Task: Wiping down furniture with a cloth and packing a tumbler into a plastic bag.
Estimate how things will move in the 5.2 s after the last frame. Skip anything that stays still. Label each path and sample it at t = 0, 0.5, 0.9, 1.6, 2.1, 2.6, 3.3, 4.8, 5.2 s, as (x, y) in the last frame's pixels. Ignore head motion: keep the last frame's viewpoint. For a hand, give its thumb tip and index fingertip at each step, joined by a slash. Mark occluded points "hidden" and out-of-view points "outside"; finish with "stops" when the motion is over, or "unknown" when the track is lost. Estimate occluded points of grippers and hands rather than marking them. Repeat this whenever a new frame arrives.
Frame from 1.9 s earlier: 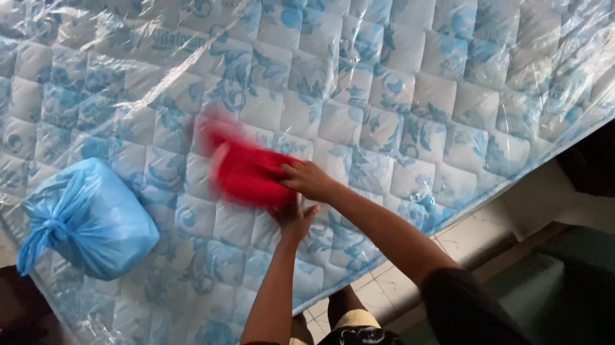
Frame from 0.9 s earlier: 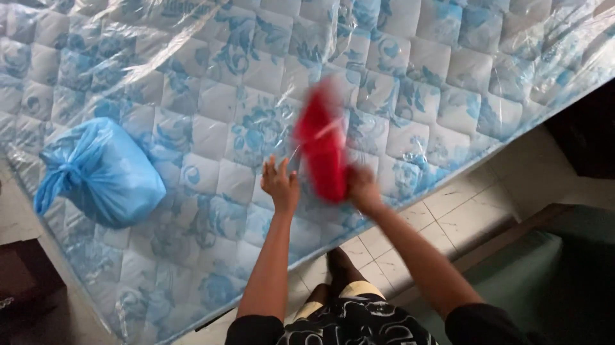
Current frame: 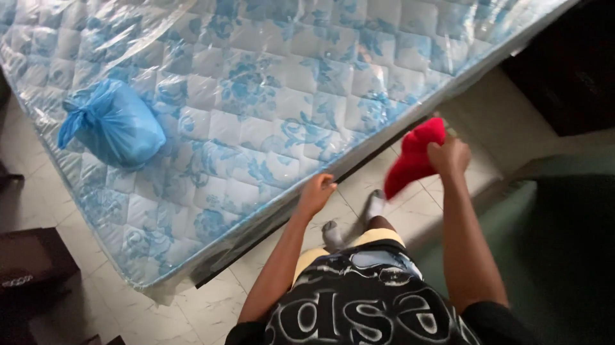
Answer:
red cloth: (415, 156) (453, 148) (475, 107) (509, 30) outside outside outside outside outside
left hand: (333, 186)/(328, 178) (444, 155)/(450, 127) (463, 101)/(468, 96) (428, 65)/(416, 39) (443, 46)/(413, 26) (452, 29)/(421, 9) outside (499, 0)/outside (503, 38)/(497, 20)
right hand: (434, 149)/(440, 148) (458, 153)/(463, 140) (481, 132)/(496, 94) (512, 38)/(519, 15) outside outside outside (490, 30)/(492, 24) (535, 11)/outside

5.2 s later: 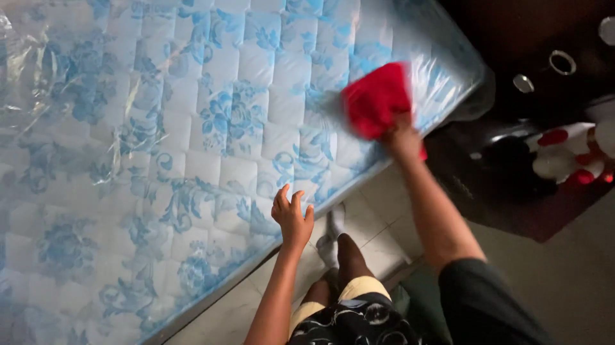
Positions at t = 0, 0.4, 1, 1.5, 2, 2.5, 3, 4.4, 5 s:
red cloth: (379, 100) (394, 181) (382, 105) (460, 91) (424, 192) (477, 182) (497, 145) (549, 118) outside
left hand: (312, 208)/(302, 193) (359, 227)/(346, 207) (393, 121)/(398, 89) (459, 116)/(478, 97) (435, 181)/(427, 179) (446, 160)/(442, 162) (445, 169)/(441, 170) (534, 117)/(534, 111) (545, 97)/(546, 95)
right hand: (384, 138)/(390, 120) (403, 182)/(407, 182) (459, 199)/(459, 189) (493, 195)/(491, 186) (481, 188)/(491, 170) (475, 189)/(482, 188) (477, 161)/(492, 145) (551, 117)/(580, 81) outside

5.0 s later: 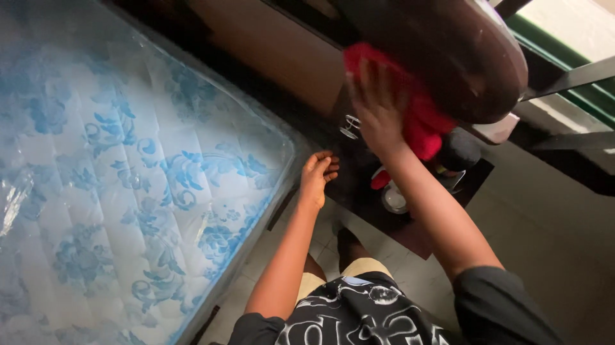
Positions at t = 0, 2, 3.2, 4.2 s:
red cloth: (404, 103) outside (489, 91) (345, 63)
left hand: (328, 158)/(332, 154) (285, 112)/(291, 109) (353, 133)/(358, 129) (278, 127)/(284, 123)
right hand: (366, 99)/(360, 71) outside (460, 102)/(485, 65) (345, 88)/(344, 36)

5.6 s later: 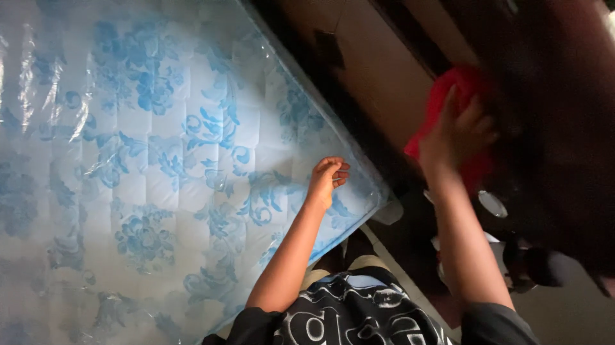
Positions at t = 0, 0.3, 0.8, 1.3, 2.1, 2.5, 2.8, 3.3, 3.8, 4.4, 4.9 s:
red cloth: (455, 120) (409, 66) (372, 64) (401, 153) (354, 250) (328, 298) (327, 326) (329, 319) outside outside outside
left hand: (339, 163)/(342, 162) (340, 151)/(344, 148) (337, 156)/(341, 152) (344, 169)/(347, 166) (326, 229)/(328, 225) (313, 280)/(312, 271) (316, 308)/(320, 298) (313, 330)/(314, 328) outside outside outside
right hand: (432, 138)/(449, 87) (398, 69)/(407, 33) (353, 50)/(351, 33) (381, 160)/(382, 149) (366, 231)/(364, 220) (340, 301)/(335, 292) (342, 344)/(332, 332) (378, 330)/(377, 320) (389, 337)/(384, 325) (327, 336)/(322, 325) outside

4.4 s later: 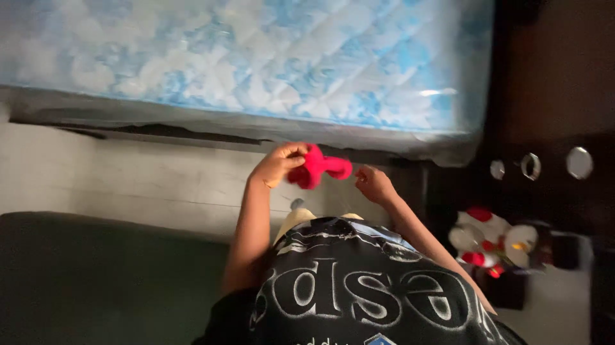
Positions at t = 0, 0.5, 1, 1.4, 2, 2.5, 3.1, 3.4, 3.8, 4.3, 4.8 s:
red cloth: (315, 167) (239, 154) (215, 138) (162, 107) (68, 122) outside outside outside outside outside outside
left hand: (305, 162)/(307, 159) (237, 147)/(237, 143) (178, 126)/(176, 126) (102, 114)/(100, 109) (45, 155)/(53, 153) outside/(13, 180) outside outside outside outside outside
right hand: (357, 183)/(359, 174) (289, 155)/(287, 145) (241, 135)/(226, 122) (199, 102)/(201, 104) (70, 95)/(68, 96) outside outside outside outside outside outside

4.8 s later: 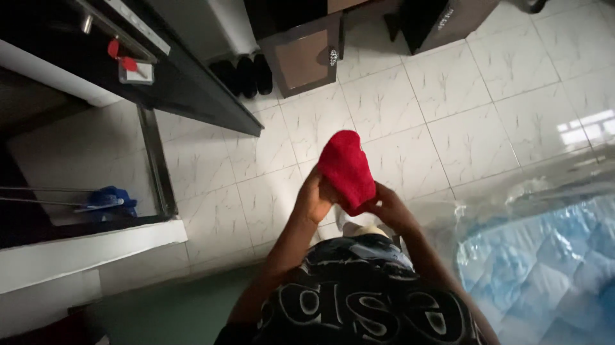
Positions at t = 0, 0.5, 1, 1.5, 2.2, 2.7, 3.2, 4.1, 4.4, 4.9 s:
red cloth: (347, 171) (385, 103) (359, 32) outside outside outside outside (514, 8) (500, 12) outside
left hand: (320, 167)/(336, 156) (326, 107)/(328, 99) (341, 14)/(348, 19) outside outside outside outside outside (489, 11)/(496, 5) outside
right hand: (361, 209)/(359, 186) (405, 119)/(398, 104) (380, 17)/(376, 21) outside outside outside outside (528, 2)/outside outside/(511, 0) outside

